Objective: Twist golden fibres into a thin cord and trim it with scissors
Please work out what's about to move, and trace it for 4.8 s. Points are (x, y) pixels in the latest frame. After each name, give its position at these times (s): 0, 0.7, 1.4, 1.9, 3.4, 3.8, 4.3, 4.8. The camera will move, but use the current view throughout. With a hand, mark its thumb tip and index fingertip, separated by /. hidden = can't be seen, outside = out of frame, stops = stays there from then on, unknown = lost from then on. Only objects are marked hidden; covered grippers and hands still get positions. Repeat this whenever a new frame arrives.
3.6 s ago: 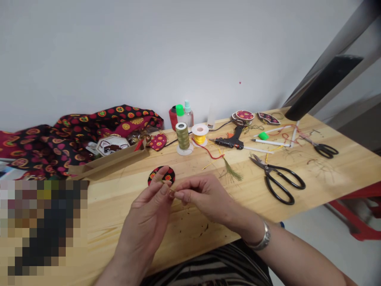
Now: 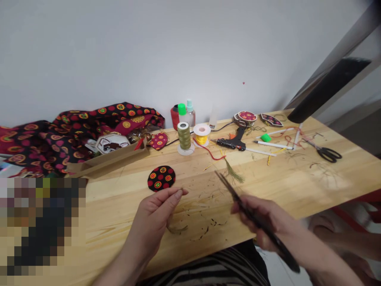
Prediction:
large black-handled scissors: (255, 219) (223, 228) (223, 227) (223, 227) (235, 225) (277, 179) (281, 179) (281, 179)
bundle of golden fibres: hidden (180, 214) (181, 215) (179, 213) (186, 214) (179, 208) stops
right hand: (247, 232)/(235, 214) (211, 244)/(210, 237) (211, 234)/(212, 244) (208, 240)/(214, 244) (227, 250)/(237, 238) (269, 181)/(279, 190) (228, 190)/(225, 192) (184, 216)/(185, 211)

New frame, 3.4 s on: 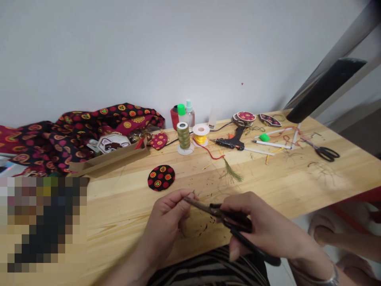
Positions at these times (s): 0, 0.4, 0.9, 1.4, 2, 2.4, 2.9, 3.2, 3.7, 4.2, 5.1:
large black-handled scissors: (231, 220) (275, 178) (278, 176) stops
bundle of golden fibres: (185, 211) (178, 205) (179, 204) (177, 205) (183, 202) (193, 199) stops
left hand: (196, 196)/(198, 202) (182, 187)/(184, 190) (181, 185)/(183, 187) (180, 186)/(182, 187) (188, 189)/(193, 189) (195, 195)/(200, 198) (194, 194)/(199, 198) (194, 195)/(199, 196) (194, 196)/(197, 198) (196, 198)/(201, 198) (192, 193)/(200, 196)
right hand: (224, 246)/(235, 234) (268, 180)/(277, 189) (226, 188)/(224, 190) (184, 213)/(184, 208) (198, 215)/(204, 224) (198, 200)/(202, 207) (200, 193)/(200, 201) (202, 190)/(201, 200) (202, 185)/(197, 188) (192, 198)/(191, 193) (197, 191)/(199, 198)

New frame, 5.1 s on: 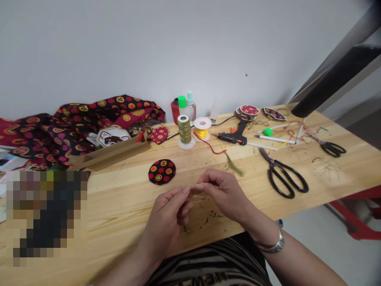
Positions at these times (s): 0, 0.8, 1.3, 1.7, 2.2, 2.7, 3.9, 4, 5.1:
bundle of golden fibres: (191, 193) (195, 191) (197, 191) (196, 189) (193, 192) (194, 192) (180, 182) (181, 183) (198, 189)
right hand: (197, 185)/(199, 192) (201, 179)/(204, 188) (202, 179)/(205, 186) (204, 173)/(198, 178) (194, 190)/(192, 186) (195, 184)/(201, 189) (186, 187)/(180, 197) (187, 188)/(183, 198) (206, 189)/(207, 199)

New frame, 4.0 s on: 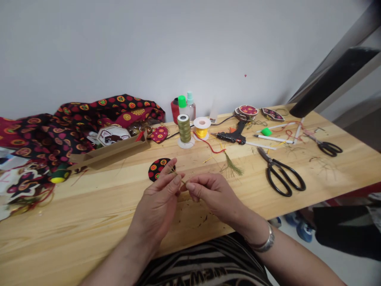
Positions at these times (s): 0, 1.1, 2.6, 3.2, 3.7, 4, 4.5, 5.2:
large black-handled scissors: (279, 169) (279, 169) (277, 169) (273, 179) (223, 222) (215, 215) (213, 212) (278, 175)
bundle of golden fibres: (181, 180) (198, 187) (189, 194) (187, 199) (184, 198) (185, 200) (185, 201) (180, 201)
right hand: (186, 185)/(183, 195) (205, 186)/(206, 197) (273, 169)/(275, 166) (269, 184)/(271, 177) (215, 237)/(222, 230) (203, 223)/(215, 220) (200, 216)/(214, 220) (271, 177)/(280, 183)

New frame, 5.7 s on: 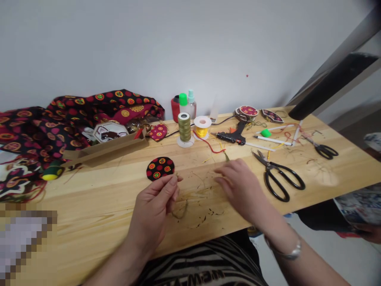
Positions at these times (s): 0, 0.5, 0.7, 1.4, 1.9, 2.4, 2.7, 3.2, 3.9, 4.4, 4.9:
bundle of golden fibres: (181, 200) (181, 200) (182, 198) (184, 193) (181, 201) (182, 202) (182, 202) (182, 203) (185, 199) (188, 195) (202, 194)
left hand: (179, 179)/(181, 180) (180, 178)/(183, 180) (181, 177)/(185, 178) (187, 180)/(189, 177) (178, 179)/(180, 179) (178, 180)/(180, 180) (179, 180)/(181, 180) (180, 181)/(182, 180) (186, 181)/(190, 179) (188, 189)/(193, 188) (199, 200)/(211, 202)
right hand: (220, 175)/(218, 175) (204, 179)/(201, 181) (195, 180)/(194, 185) (185, 185)/(185, 191) (210, 170)/(207, 173) (208, 177)/(204, 177) (208, 174)/(205, 179) (209, 174)/(206, 176) (198, 181)/(198, 186) (200, 182)/(194, 183) (196, 182)/(200, 189)

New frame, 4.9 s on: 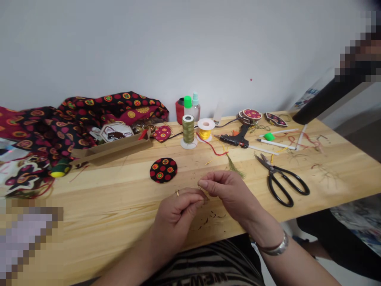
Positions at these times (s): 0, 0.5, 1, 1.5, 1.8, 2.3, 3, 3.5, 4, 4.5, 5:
bundle of golden fibres: (204, 195) (192, 194) (192, 194) (193, 195) (191, 194) (196, 194) (197, 193) (199, 192) stops
left hand: (202, 202)/(213, 204) (192, 184)/(196, 182) (194, 185)/(197, 181) (193, 186)/(198, 183) (192, 186)/(197, 190) (198, 191)/(205, 188) (199, 191)/(205, 197) (200, 191)/(205, 194) (198, 192)/(203, 198) (199, 191)/(201, 203) (201, 194)/(203, 190)
right hand: (199, 183)/(203, 190) (196, 191)/(198, 199) (190, 199)/(195, 208) (189, 199)/(191, 208) (193, 196)/(194, 198) (195, 193)/(194, 192) (201, 185)/(205, 192) (202, 181)/(207, 190) stops

